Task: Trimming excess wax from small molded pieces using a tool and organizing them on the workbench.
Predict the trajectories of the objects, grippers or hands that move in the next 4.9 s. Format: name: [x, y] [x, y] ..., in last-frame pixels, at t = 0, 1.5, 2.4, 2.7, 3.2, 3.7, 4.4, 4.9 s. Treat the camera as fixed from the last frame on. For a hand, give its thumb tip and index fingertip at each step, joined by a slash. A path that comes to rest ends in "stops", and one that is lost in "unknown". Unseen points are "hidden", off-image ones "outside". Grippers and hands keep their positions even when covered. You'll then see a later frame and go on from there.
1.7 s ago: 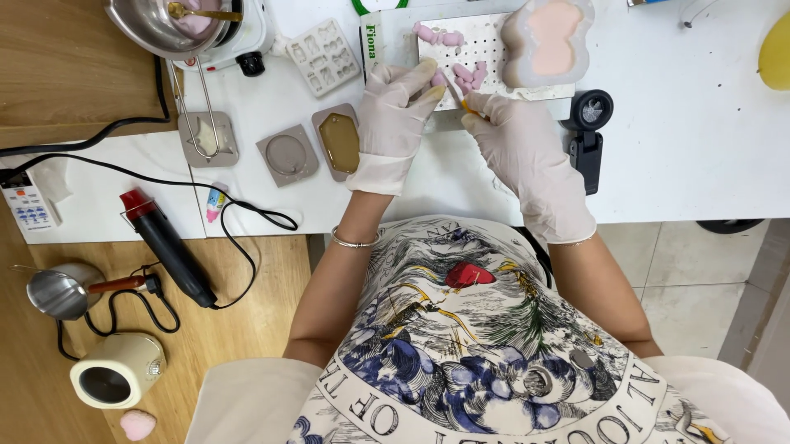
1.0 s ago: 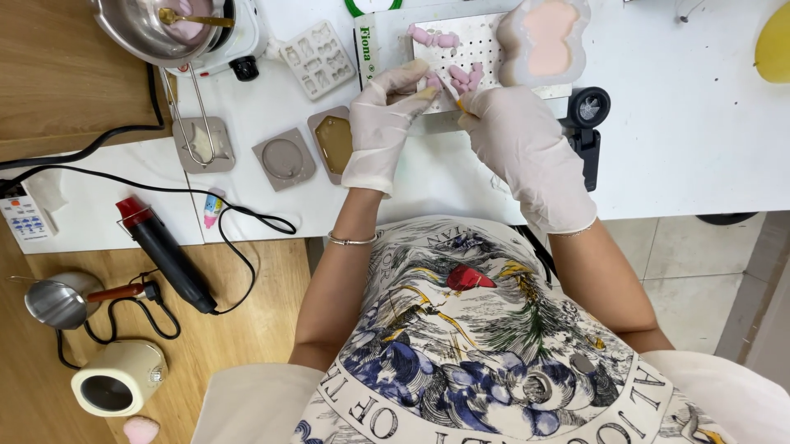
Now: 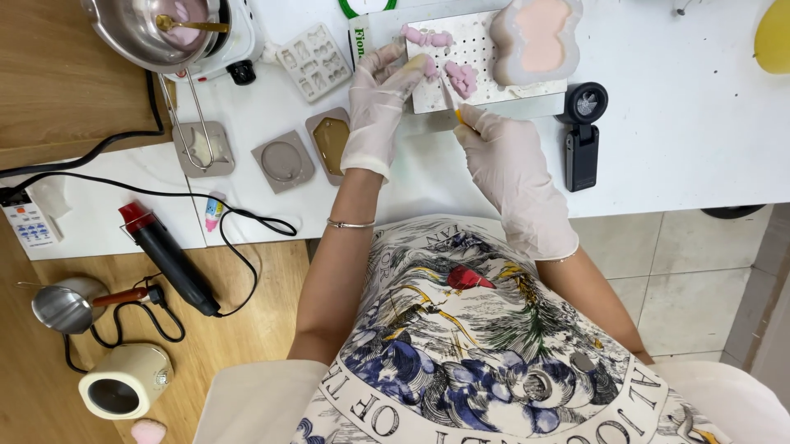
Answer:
small pink wax piece: [456, 76] [456, 76] [456, 76] [423, 101] [424, 95] [426, 97] [427, 99] [421, 91]
left hand: [423, 63]/[400, 48] [425, 63]/[396, 37] [417, 86]/[419, 74] [417, 103]/[404, 96] [431, 115]/[420, 90] [428, 111]/[419, 81] [432, 109]/[415, 78] [426, 109]/[412, 101]

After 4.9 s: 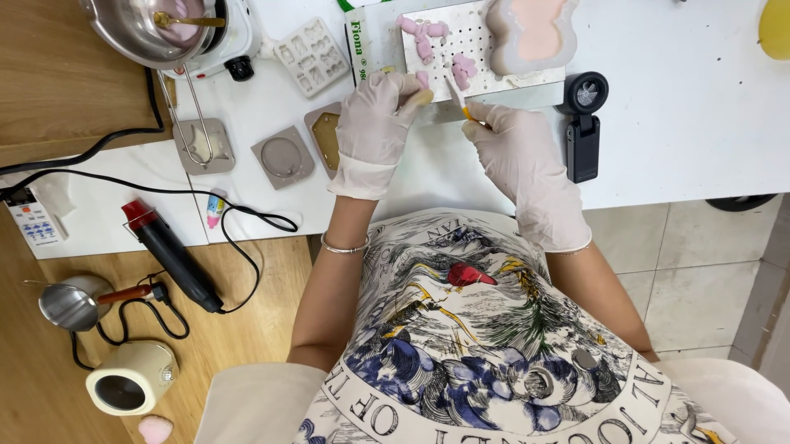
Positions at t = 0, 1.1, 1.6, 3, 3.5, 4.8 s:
small pink wax piece: [422, 80] [463, 79] [446, 60] stops
small pink wax piece: hidden hidden [448, 66] [434, 83] hidden [432, 97]
left hand: [428, 99]/[413, 91] [457, 76]/[457, 65] [403, 72]/[395, 63] [438, 108]/[424, 87] [416, 98]/[436, 70] [432, 110]/[435, 79]
right hand: [468, 127]/[471, 109] [471, 140]/[474, 123] [456, 137]/[460, 119] [466, 129]/[469, 112] [464, 134]/[466, 118] [466, 134]/[465, 124]

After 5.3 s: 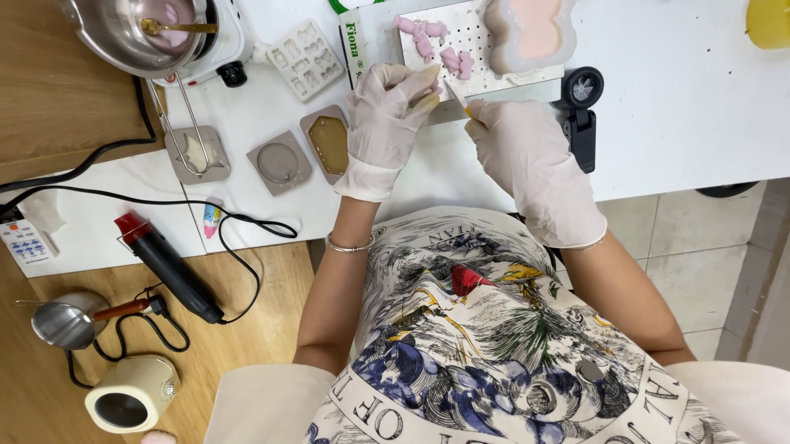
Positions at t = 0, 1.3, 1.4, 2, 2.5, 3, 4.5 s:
craft knife with yellow handle: [468, 111] [479, 120] [479, 121] [456, 117] [450, 115] [452, 109] [482, 122]
small pink wax piece: [437, 88] [436, 81] [434, 78] [428, 81] [429, 78] [433, 72] [468, 65]
left hand: [437, 104]/[436, 70] [428, 87]/[417, 77] [430, 88]/[414, 83] [418, 95]/[424, 60] [420, 94]/[424, 62] [428, 89]/[427, 63] [445, 72]/[464, 42]
right hand: [472, 125]/[470, 112] [480, 135]/[483, 115] [480, 136]/[482, 116] [458, 134]/[459, 115] [456, 130]/[455, 114] [455, 117]/[458, 115] [482, 138]/[482, 120]

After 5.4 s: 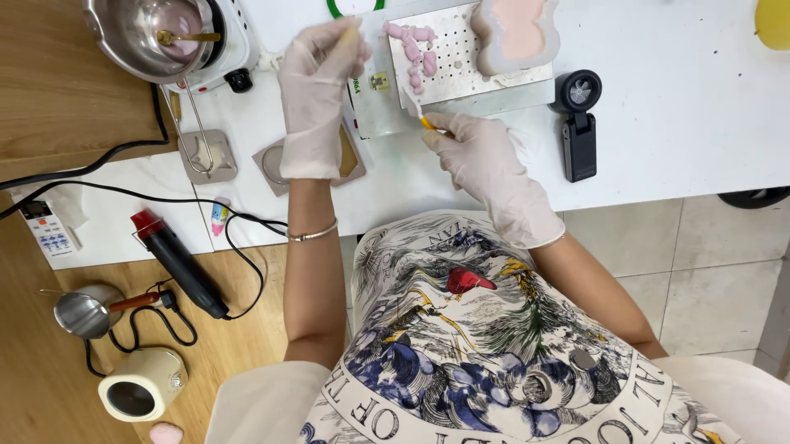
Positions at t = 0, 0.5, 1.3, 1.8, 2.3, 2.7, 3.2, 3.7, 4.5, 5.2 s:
craft knife with yellow handle: [426, 122] [449, 107] [455, 121] [457, 131] [444, 127] [443, 125] [448, 122] [454, 127] [454, 130] [440, 144]
small pink wax piece: [417, 86] [413, 92] [412, 91] [416, 97] hidden hidden hidden [416, 90] [418, 103] [417, 97]
left hand: [355, 33]/[356, 25] [411, 81]/[410, 68] [395, 95]/[391, 74] [419, 97]/[407, 82] [417, 100]/[404, 97] [422, 100]/[406, 96] [418, 92]/[406, 100] [412, 107]/[401, 84] [410, 112]/[403, 95] [408, 108]/[407, 87]
right hand: [429, 137]/[428, 121] [448, 117]/[445, 109] [454, 133]/[453, 121] [455, 143]/[455, 132] [443, 138]/[441, 127] [441, 135]/[446, 126] [445, 133]/[448, 123] [451, 137]/[452, 125] [452, 143]/[453, 129] [439, 156]/[440, 142]

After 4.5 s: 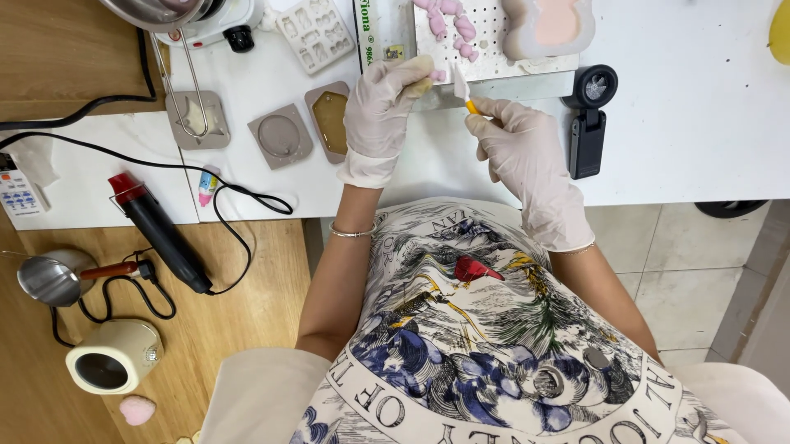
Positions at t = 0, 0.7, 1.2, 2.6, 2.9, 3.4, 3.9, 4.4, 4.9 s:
craft knife with yellow handle: [472, 107] [456, 121] [453, 110] [473, 102] [482, 102] [478, 91] stops
left hand: [427, 85]/[423, 65] [426, 80]/[428, 57] [429, 81]/[426, 63] [430, 73]/[431, 51] [434, 72]/[428, 44] [433, 72]/[435, 43] [435, 72]/[436, 44] stops
right hand: [469, 120]/[469, 107] [455, 133]/[455, 120] [451, 121]/[451, 113] [472, 111]/[469, 108] [483, 116]/[485, 99] [487, 105]/[480, 84] [488, 102]/[482, 86] [487, 98]/[488, 97] [484, 93]/[490, 102]

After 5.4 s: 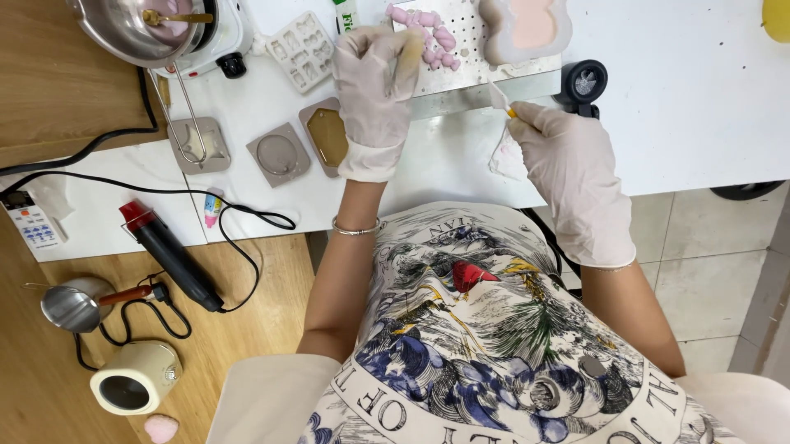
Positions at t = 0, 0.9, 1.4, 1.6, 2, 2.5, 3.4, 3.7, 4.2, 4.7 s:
craft knife with yellow handle: [511, 112] [505, 117] [497, 123] [477, 126] [474, 125] [468, 109] [476, 110] [478, 114] [486, 106] [546, 125]
small pink wax piece: [415, 34] [415, 34] [415, 34] [415, 34] [415, 34] [415, 34] [417, 43] [426, 45] stops
small pink wax piece: [448, 59] [451, 67] [434, 77] [426, 81] [412, 90] [410, 90] [407, 69] [407, 66] stops
left hand: [423, 49]/[415, 37] [445, 89]/[457, 65] [408, 86]/[429, 64] [400, 92]/[410, 65] [422, 108]/[403, 63] [422, 98]/[403, 68] [451, 79]/outside [458, 64]/outside [394, 57]/[368, 16] [410, 73]/[394, 32]
right hand: [512, 123]/[514, 108] [506, 129]/[509, 114] [498, 135]/[501, 120] [479, 135]/[481, 122] [476, 137]/[478, 122] [470, 120]/[473, 103] [476, 123]/[482, 108] [477, 126]/[483, 112] [485, 119]/[491, 107] [548, 136]/[549, 126]

